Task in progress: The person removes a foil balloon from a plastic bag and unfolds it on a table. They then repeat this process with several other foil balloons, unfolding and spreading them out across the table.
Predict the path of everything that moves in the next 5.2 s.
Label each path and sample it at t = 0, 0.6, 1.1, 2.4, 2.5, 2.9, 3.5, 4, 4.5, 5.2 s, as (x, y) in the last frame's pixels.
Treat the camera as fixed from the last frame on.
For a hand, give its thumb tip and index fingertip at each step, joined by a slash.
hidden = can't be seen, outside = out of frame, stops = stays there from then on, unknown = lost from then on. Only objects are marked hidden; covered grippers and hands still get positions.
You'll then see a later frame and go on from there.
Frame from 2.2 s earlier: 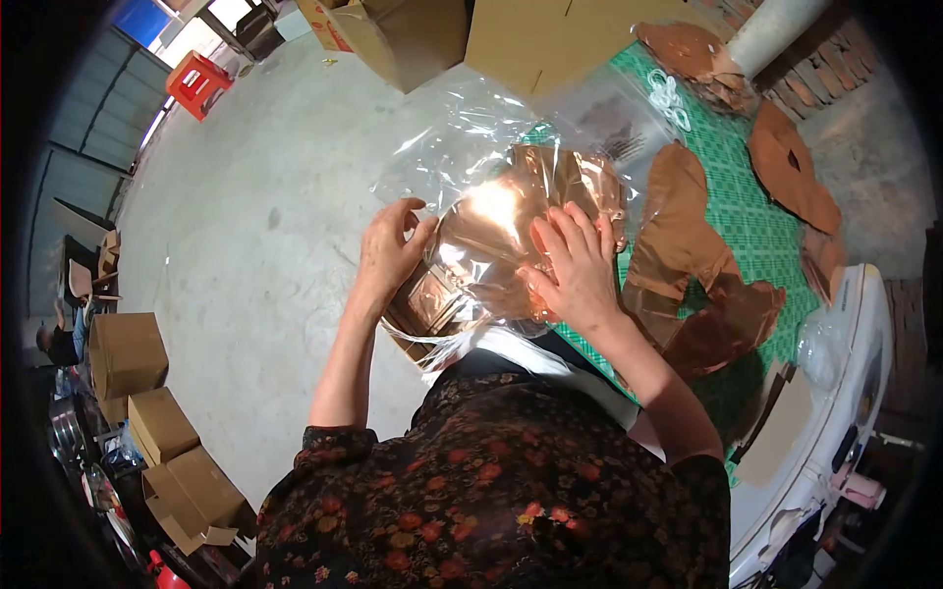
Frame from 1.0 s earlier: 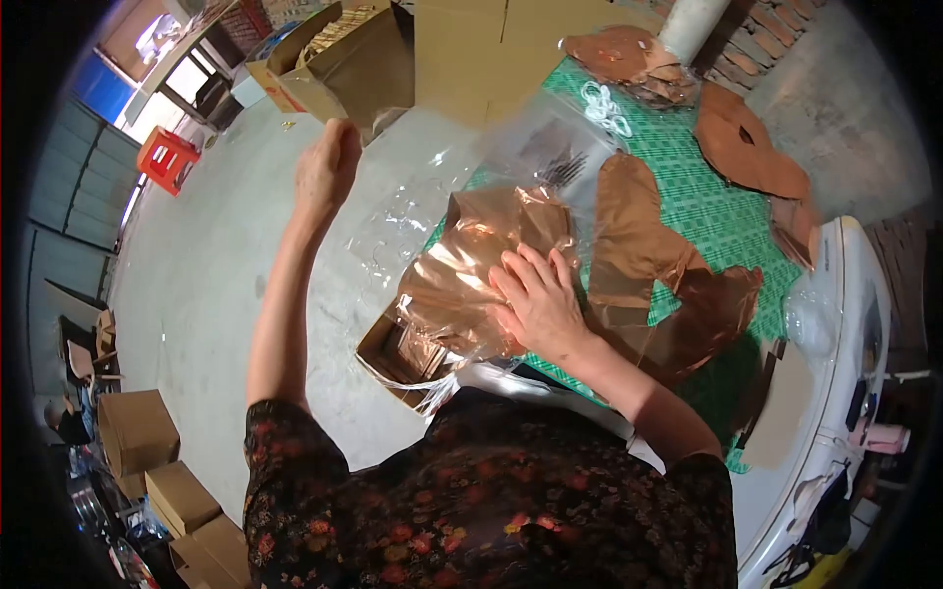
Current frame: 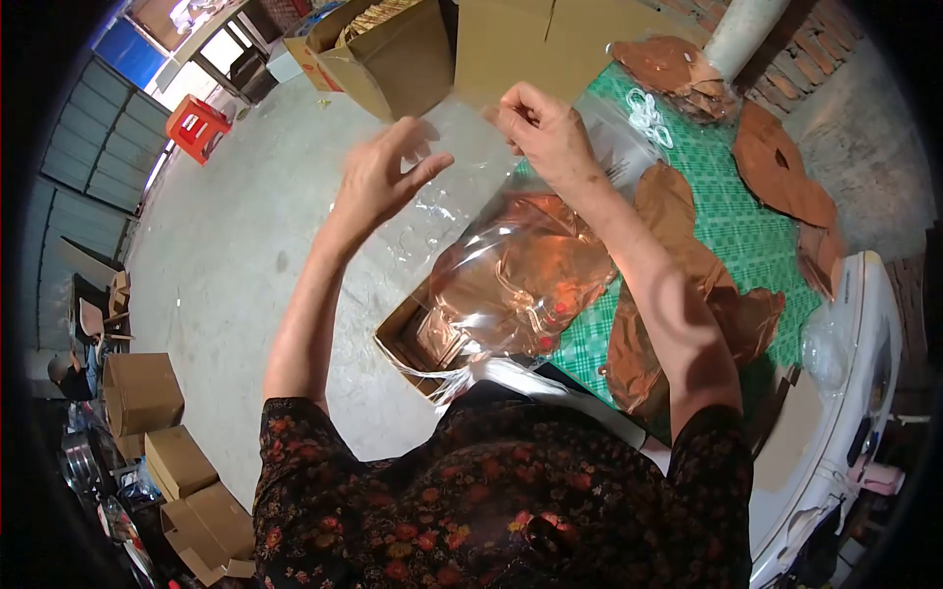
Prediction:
clear plastic bag: (471, 221) (469, 228) (471, 244) (446, 246) (447, 252) (452, 267) (451, 257) (450, 256) (463, 265) (445, 275)
stack of rose-gold foil balloons: (513, 275) (513, 267) (504, 278) (503, 296) (501, 297) (502, 299) (466, 298) (466, 288) (484, 282) (480, 293)
left hand: (443, 157)/(427, 131) (406, 152)/(399, 183) (350, 208)/(355, 210) (423, 292)/(406, 260) (427, 298)/(411, 255) (380, 267)/(415, 242) (363, 222)/(365, 232) (355, 231)/(355, 214) (472, 235)/(453, 221) (472, 280)/(471, 246)
right hand: (487, 115)/(500, 124) (572, 217)/(585, 176) (590, 212)/(595, 211) (470, 288)/(465, 259) (457, 274)/(459, 241) (446, 253)/(449, 252) (503, 238)/(517, 261) (509, 247)/(503, 268) (510, 284)/(526, 276) (554, 297)/(550, 279)

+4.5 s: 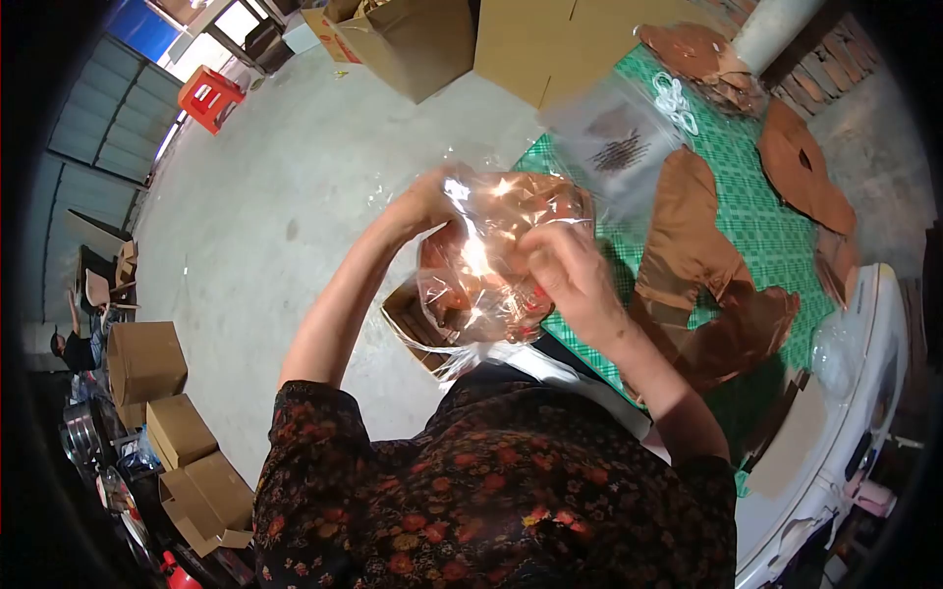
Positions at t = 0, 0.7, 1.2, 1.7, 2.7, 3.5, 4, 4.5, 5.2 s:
clear plastic bag: (479, 236) (458, 246) (451, 252) (452, 250) (453, 239) (439, 227) (440, 186) (461, 119) (453, 134)
stack of rose-gold foil balloons: (501, 253) (494, 265) (498, 275) (496, 275) (473, 233) (431, 227) (423, 231) (382, 274) (405, 240)
left hand: (489, 206)/(470, 191) (488, 251)/(487, 216) (493, 266)/(494, 238) (479, 273)/(475, 233) (451, 243)/(454, 228) (419, 240)/(426, 236) (399, 234)/(405, 229) (364, 284)/(372, 273) (377, 251)/(389, 244)
right hand: (529, 256)/(545, 250) (571, 275)/(568, 256) (555, 276)/(566, 251) (545, 223)/(549, 202) (526, 220)/(501, 226) (466, 183)/(457, 192) (493, 117)/(485, 137) (551, 44)/(542, 57) (483, 80)/(495, 66)

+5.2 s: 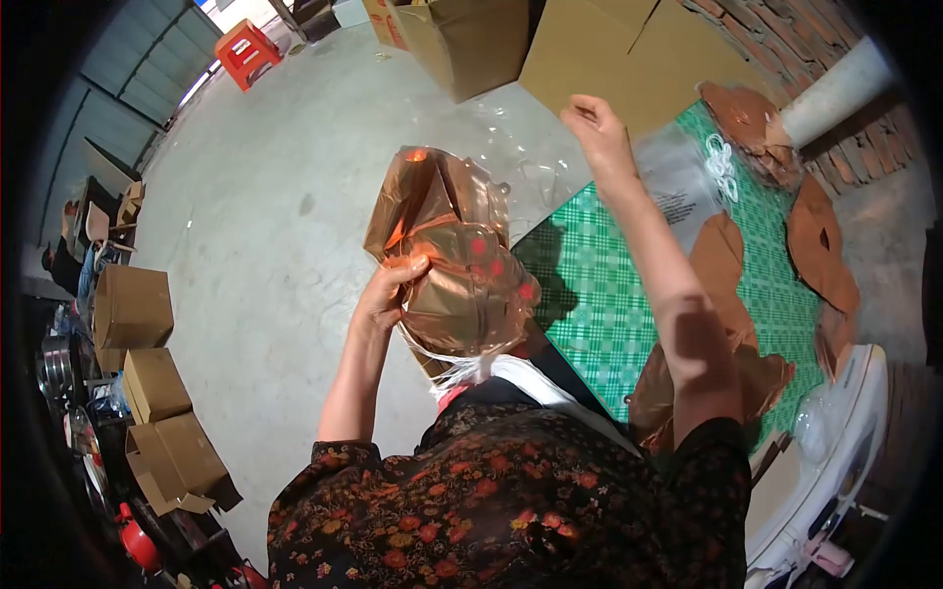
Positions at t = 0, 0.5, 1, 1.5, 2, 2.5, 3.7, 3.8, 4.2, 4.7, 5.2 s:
clear plastic bag: (516, 155) (687, 244) (687, 244) (687, 244) (687, 244) (687, 244) (687, 244) (687, 244) (687, 244) hidden hidden
stack of rose-gold foil balloons: (449, 253) (497, 229) (691, 313) (758, 354) (780, 366) (782, 372) (790, 387) (789, 380) (753, 398) (781, 369) (824, 345)
left hand: (420, 260)/(431, 253) (461, 235)/(471, 223) (677, 295)/(670, 290) (755, 305)/(750, 307) (776, 307)/(774, 308) (778, 319)/(774, 317) (797, 342)/(803, 379) (793, 346)/(798, 382) (766, 395)/(756, 383) (806, 383)/(792, 369) (806, 344)/(793, 331)
right hand: (563, 112)/(574, 98) (566, 193)/(557, 175) (746, 325)/(732, 301) (817, 373)/(804, 349) (783, 438)/(795, 398) (787, 429)/(798, 402) (841, 385)/(837, 374) (836, 379)/(827, 373) (809, 371)/(797, 370) (841, 379)/(831, 358) (878, 382)/(878, 369)

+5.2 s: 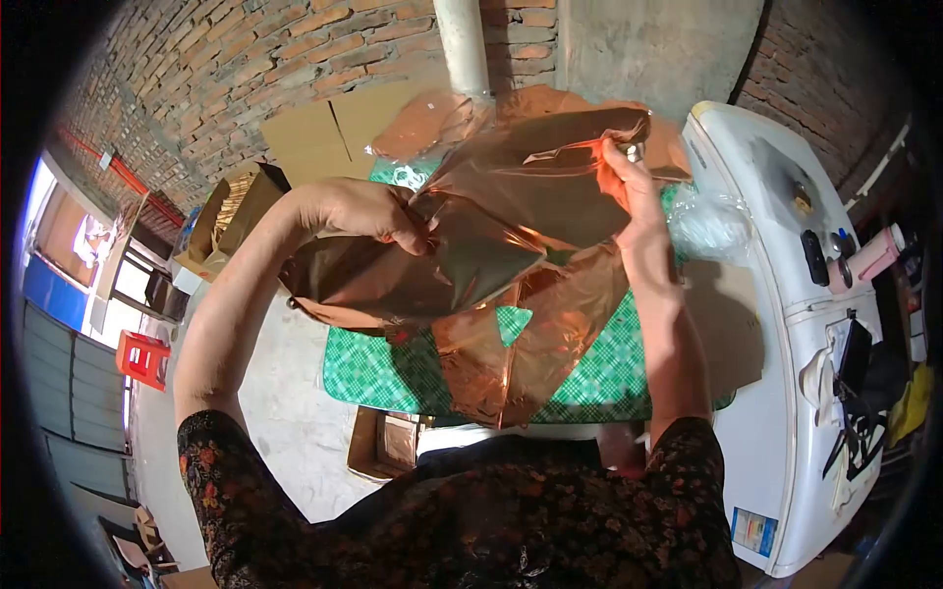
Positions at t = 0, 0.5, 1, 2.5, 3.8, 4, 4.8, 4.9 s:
stack of rose-gold foil balloons: (471, 221) (554, 108) (531, 107) (457, 97) (500, 73) (492, 84) (412, 86) (417, 82)
single rose-gold foil balloon: hidden (530, 300) (544, 316) (558, 335) stops
left hand: (423, 254)/(434, 251) (443, 160)/(492, 155) (452, 75)/(474, 84) outside outside outside (337, 48)/(340, 46) (347, 43)/(349, 44)
right hand: (611, 141)/(605, 134) (589, 4)/outside (573, 39)/(559, 37) (557, 15)/(539, 23) (520, 23)/(494, 26) (547, 76)/(500, 74) (445, 114)/(444, 116) (450, 101)/(451, 106)

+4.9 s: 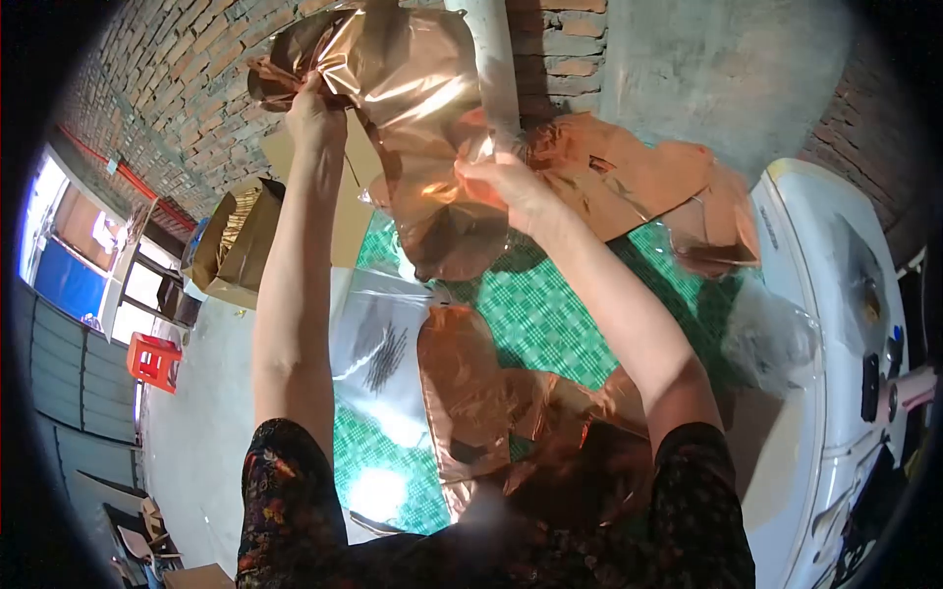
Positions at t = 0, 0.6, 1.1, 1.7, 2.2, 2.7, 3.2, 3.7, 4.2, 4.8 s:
stack of rose-gold foil balloons: (413, 125) (457, 164) (452, 173) (459, 178) (456, 182) (471, 191) (449, 259) stops
single rose-gold foil balloon: (582, 456) (582, 456) (582, 456) (582, 456) (582, 456) (582, 456) (572, 469) (565, 466) (559, 482) (515, 491)
left hand: (314, 70)/(317, 71) (428, 135)/(397, 122) (476, 177)/(458, 149) (479, 181)/(463, 149) (477, 177)/(456, 144) (444, 188)/(441, 155) (488, 450)/(495, 427) (497, 482)/(511, 460) (496, 493)/(500, 476) (510, 504)/(511, 500)
right hand: (457, 161)/(460, 166) (481, 175)/(478, 168) (487, 174)/(495, 166) (488, 176)/(507, 155) (499, 208)/(512, 173) (578, 287)/(578, 268) (636, 432)/(643, 417) (619, 445)/(632, 439) (615, 461)/(626, 460) (543, 581)/(547, 532)

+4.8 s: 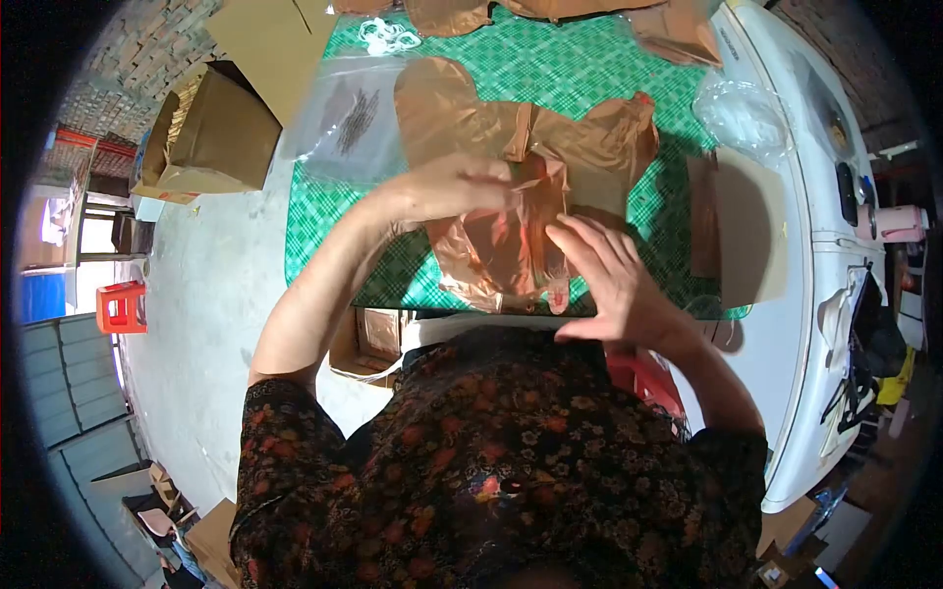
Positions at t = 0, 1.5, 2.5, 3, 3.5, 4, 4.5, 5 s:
stack of rose-gold foil balloons: (427, 12) (427, 12) outside outside outside outside outside outside
single rose-gold foil balloon: (508, 236) (596, 103) (220, 103) (249, 58) (305, 19) (341, 22) (349, 14) outside
left hand: (512, 202)/(511, 207) (465, 168)/(475, 168) (151, 60)/(156, 56) (207, 30)/(212, 28) outside outside outside outside
right hand: (564, 326)/(563, 227) outside (467, 26)/(460, 23) (457, 20)/(462, 20) (462, 2)/(470, 3) outside outside outside

